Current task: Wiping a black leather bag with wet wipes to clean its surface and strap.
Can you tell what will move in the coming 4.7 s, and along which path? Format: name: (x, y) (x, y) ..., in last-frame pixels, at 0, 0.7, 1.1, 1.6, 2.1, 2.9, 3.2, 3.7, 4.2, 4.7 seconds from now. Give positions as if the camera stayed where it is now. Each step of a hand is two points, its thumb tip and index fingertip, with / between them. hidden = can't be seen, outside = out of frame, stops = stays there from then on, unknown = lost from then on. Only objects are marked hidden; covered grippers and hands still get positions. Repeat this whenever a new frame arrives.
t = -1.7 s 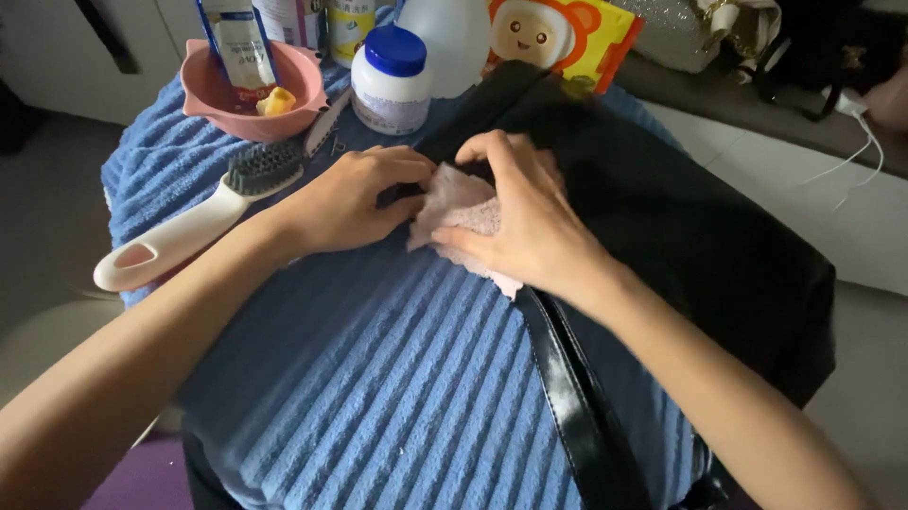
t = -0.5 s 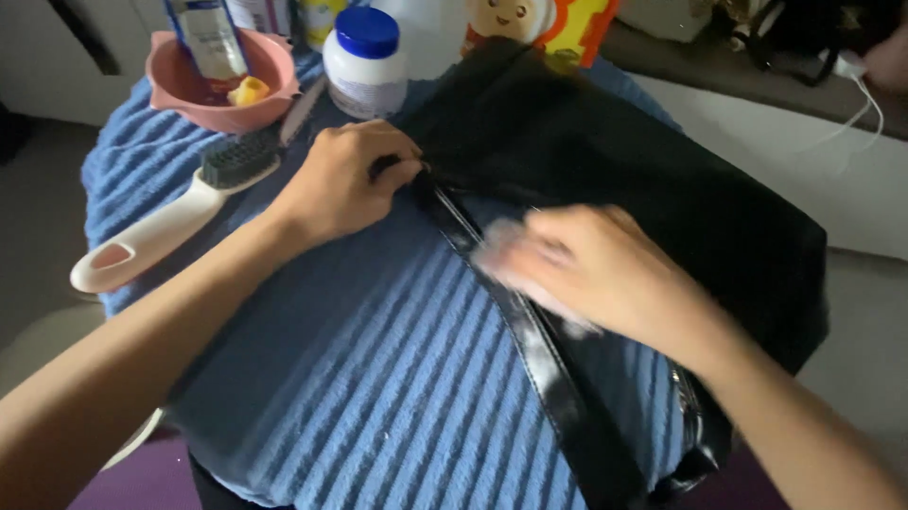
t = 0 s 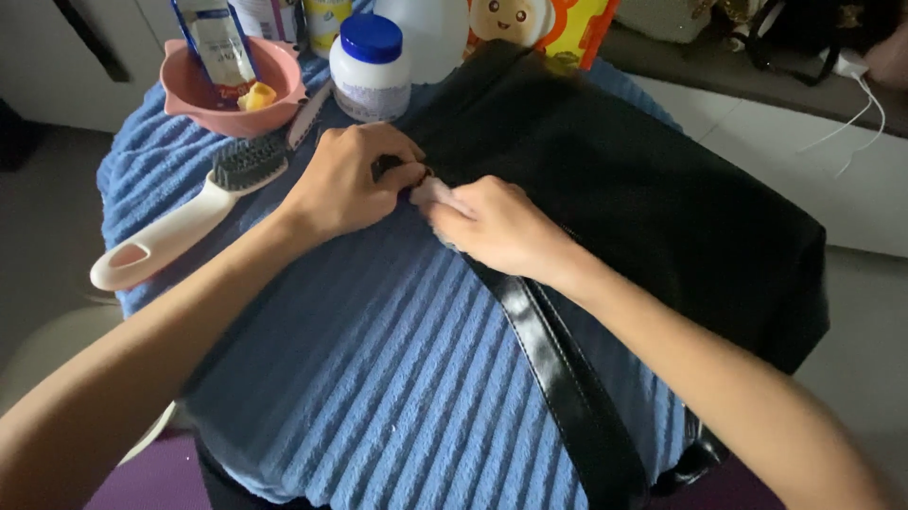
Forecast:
black leather shoulder bag: (631, 201) (630, 193) (628, 179) (625, 195) (627, 190) (663, 199) (650, 181) (622, 189) (641, 201) (635, 194)
pale pink wet wipe: (440, 201) (603, 347) (615, 271) (437, 200) (521, 261) (622, 365) (709, 345) (723, 261) (461, 236) (426, 256)
left hand: (417, 164)/(414, 171) (421, 177)/(428, 173) (421, 181)/(436, 171) (420, 173)/(422, 178) (414, 165)/(408, 181) (585, 272)/(612, 222) (585, 242)/(543, 251) (462, 172)/(447, 192) (424, 164)/(405, 203) (390, 129)/(416, 129)
right hand: (431, 216)/(446, 243) (590, 347)/(639, 382) (594, 222)/(609, 261) (428, 225)/(445, 204) (507, 275)/(538, 292) (614, 299)/(629, 337) (626, 272)/(687, 306) (677, 186)/(728, 251) (447, 216)/(448, 226) (389, 294)/(399, 225)

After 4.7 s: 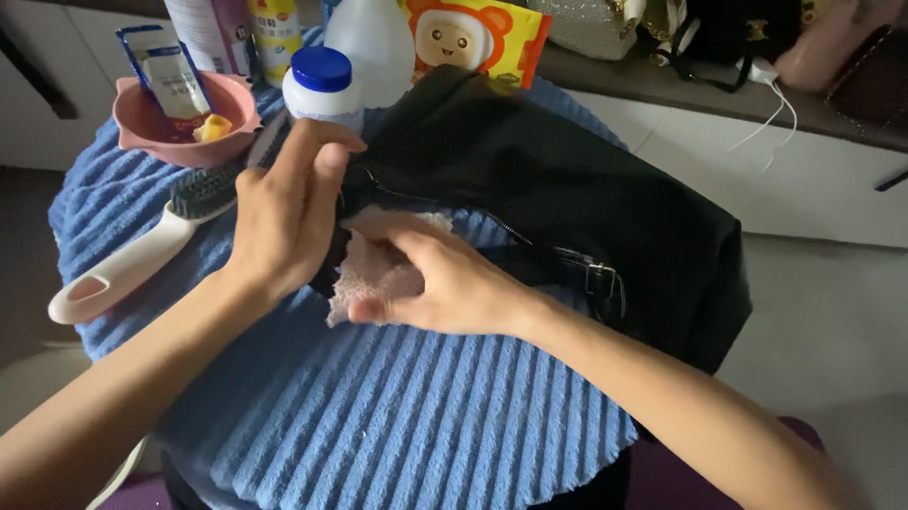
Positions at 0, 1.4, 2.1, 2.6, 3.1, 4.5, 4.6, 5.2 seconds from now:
black leather shoulder bag: (560, 195) (557, 197) (557, 190) (558, 188) (569, 185) (590, 184) (599, 200) (594, 199)
pale pink wet wipe: (380, 266) (366, 223) (376, 226) (520, 284) (556, 287) (615, 240) (517, 275) (523, 317)
left hand: (336, 152)/(361, 150) (342, 212)/(371, 192) (350, 198)/(353, 186) (338, 199)/(356, 182) (472, 297)/(494, 234) (457, 148)/(438, 152) (447, 134)/(425, 122) (433, 265)/(585, 219)
right hand: (346, 303)/(354, 239) (343, 233)/(369, 232) (394, 230)/(393, 218) (524, 279)/(517, 287) (546, 258)/(540, 282) (653, 232)/(633, 237) (552, 287)/(532, 280) (514, 317)/(531, 259)

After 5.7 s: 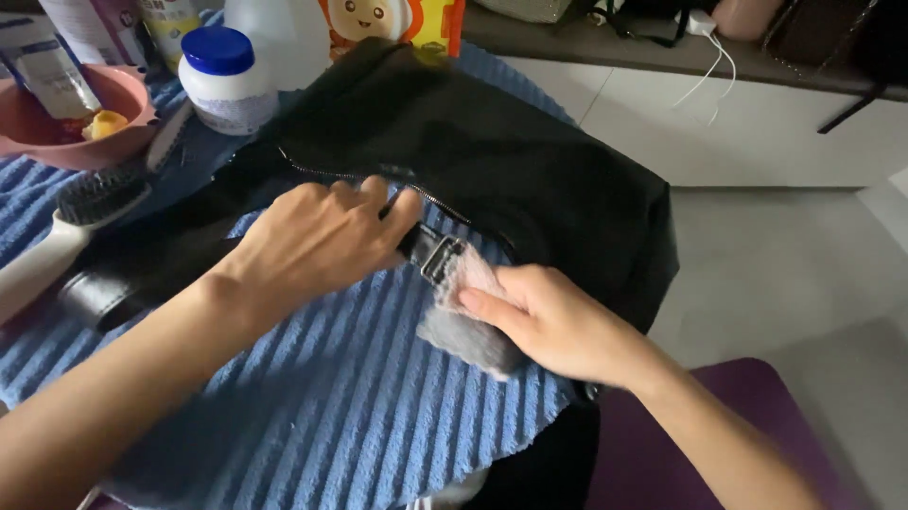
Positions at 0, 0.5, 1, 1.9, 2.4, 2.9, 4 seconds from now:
black leather shoulder bag: (490, 159) (486, 156) (487, 159) (503, 138) (490, 132) (482, 118) (444, 129)
pale pink wet wipe: (468, 312) (564, 348) (736, 252) (733, 295) (448, 234) hidden (443, 207)
left hand: (401, 243)/(401, 197) (333, 308)/(325, 242) (362, 202)/(395, 155) (414, 107)/(393, 112) (433, 145)/(415, 153) (398, 126)/(386, 123) (407, 161)/(391, 157)
right hand: (464, 301)/(501, 332) (565, 383)/(566, 365) (755, 213)/(747, 216) (699, 307)/(712, 301) (459, 251)/(440, 198) (407, 202)/(399, 201) (457, 220)/(417, 222)

